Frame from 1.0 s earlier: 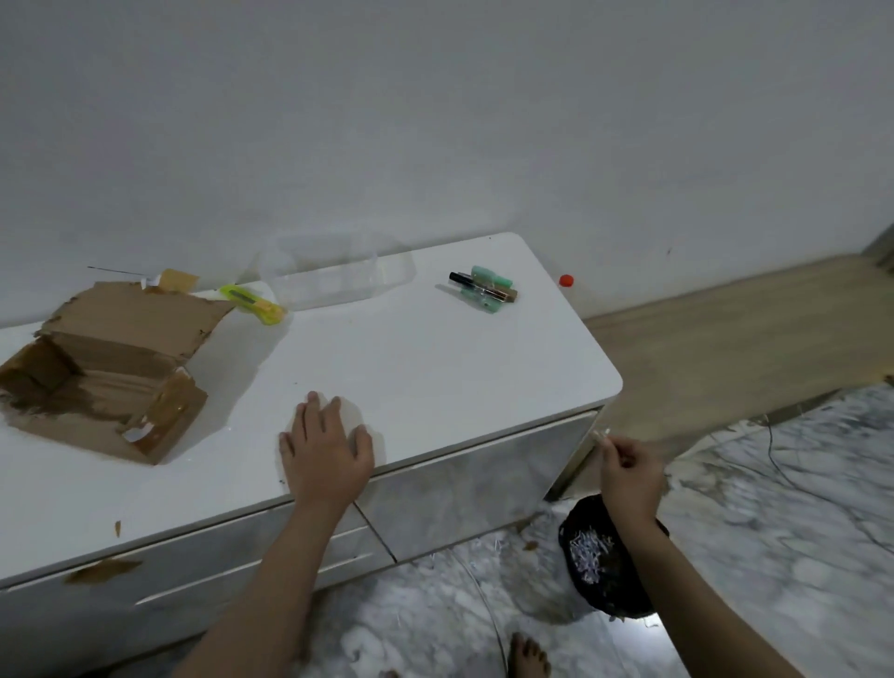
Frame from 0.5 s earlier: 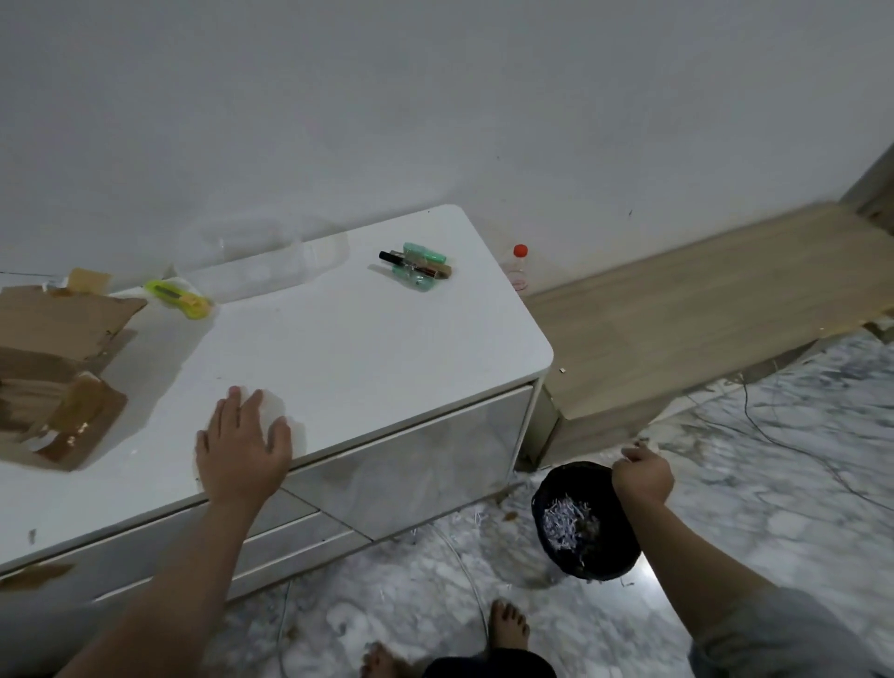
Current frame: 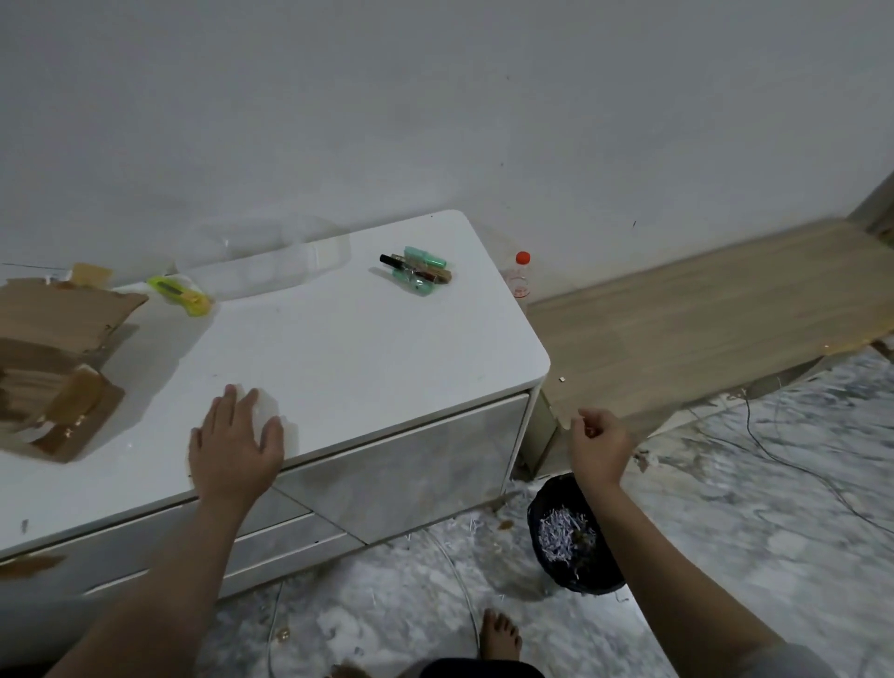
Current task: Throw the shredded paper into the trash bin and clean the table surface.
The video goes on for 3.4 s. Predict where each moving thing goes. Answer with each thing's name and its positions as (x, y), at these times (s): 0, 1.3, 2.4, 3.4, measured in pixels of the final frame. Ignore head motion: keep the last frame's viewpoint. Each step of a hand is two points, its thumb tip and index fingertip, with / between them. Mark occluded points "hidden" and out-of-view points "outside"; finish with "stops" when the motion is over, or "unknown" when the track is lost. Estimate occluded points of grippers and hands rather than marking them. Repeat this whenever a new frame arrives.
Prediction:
brown cardboard box: (56, 363) (108, 357) (238, 359) (688, 510)
left hand: (275, 423)/(253, 397) outside (82, 395)/(62, 372) (622, 451)/(610, 427)
right hand: (578, 418)/(576, 414) (23, 327)/(50, 293) (223, 366)/(247, 325) (750, 526)/(806, 509)

